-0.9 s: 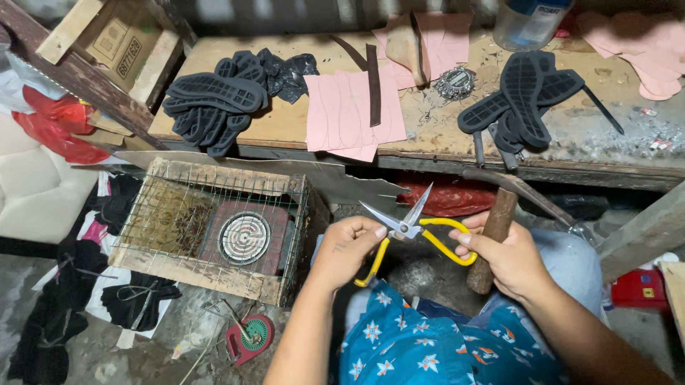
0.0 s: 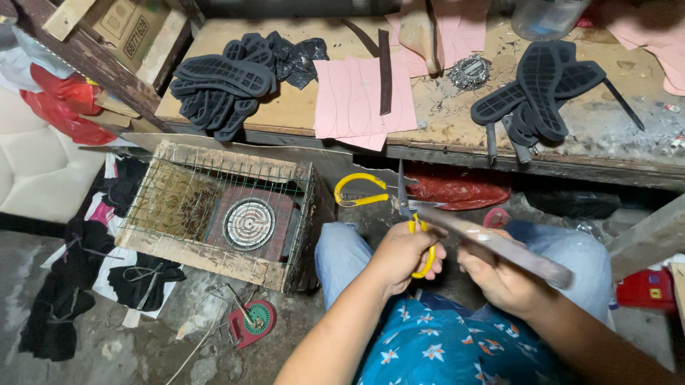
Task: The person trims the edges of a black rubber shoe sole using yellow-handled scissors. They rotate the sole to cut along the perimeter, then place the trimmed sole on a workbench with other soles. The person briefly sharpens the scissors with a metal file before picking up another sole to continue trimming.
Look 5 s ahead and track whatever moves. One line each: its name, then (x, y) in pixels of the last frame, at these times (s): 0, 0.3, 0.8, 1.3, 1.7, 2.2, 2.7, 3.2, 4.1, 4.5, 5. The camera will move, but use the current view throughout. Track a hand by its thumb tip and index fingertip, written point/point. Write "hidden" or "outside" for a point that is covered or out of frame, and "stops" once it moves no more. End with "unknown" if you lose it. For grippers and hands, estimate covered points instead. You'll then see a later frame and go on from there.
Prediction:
yellow-handled scissors: (404, 209) (405, 208) (393, 215) (437, 236) (427, 203) (427, 205) (402, 208) (375, 199) (428, 183) (450, 179) (458, 179)
wooden-handled hammer: (495, 255) (477, 258) (518, 220) (477, 227) (487, 238) (510, 220) (556, 191) (579, 100) (580, 108) stops
left hand: (436, 236)/(441, 245) (434, 238)/(437, 249) (436, 239)/(437, 255) (391, 243)/(444, 279) (411, 216)/(424, 230) (404, 214)/(411, 237) (380, 231)/(389, 248) (368, 227)/(376, 219) (405, 192)/(416, 193) (266, 63)/(278, 78) (219, 37)/(242, 50)
right hand: (463, 253)/(458, 226) (455, 264)/(450, 241) (479, 228)/(486, 221) (458, 235)/(452, 216) (464, 236)/(462, 227) (480, 220)/(479, 215) (540, 177)/(537, 172) (559, 97)/(588, 68) (436, 224)/(414, 204) (448, 185)/(427, 182) (441, 180)/(433, 173)

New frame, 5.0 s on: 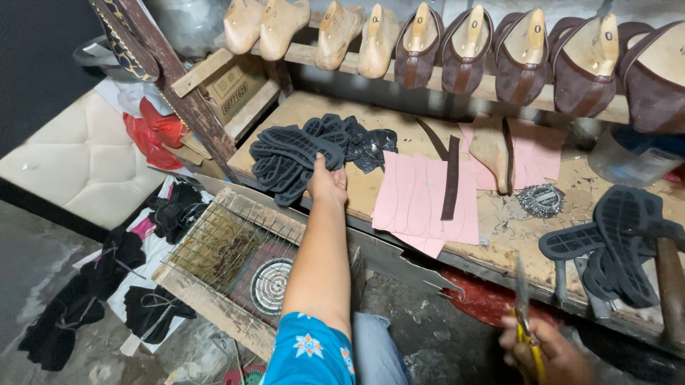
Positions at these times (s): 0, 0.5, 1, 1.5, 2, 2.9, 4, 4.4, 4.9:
yellow-handled scissors: (523, 326) (507, 344) (518, 360) (523, 377) outside (526, 384) outside outside outside
black rubber shoe sole: (303, 148) (292, 148) (301, 152) (403, 182) (422, 207) (419, 341) (378, 348) (380, 352) (380, 355)
black rubber shoe sole: hidden hidden hidden (424, 198) (438, 227) (440, 239) stops
left hand: (312, 131)/(327, 141) (287, 134)/(306, 136) (301, 137)/(304, 128) (409, 210)/(413, 190) (441, 257)/(418, 228) (329, 311)/(360, 315) (387, 371)/(382, 341) (385, 382)/(380, 351) outside/(379, 355)
right hand: (504, 323)/(493, 308) (494, 337)/(482, 326) (493, 340)/(481, 321) outside/(497, 363) outside outside/(500, 375) outside outside outside

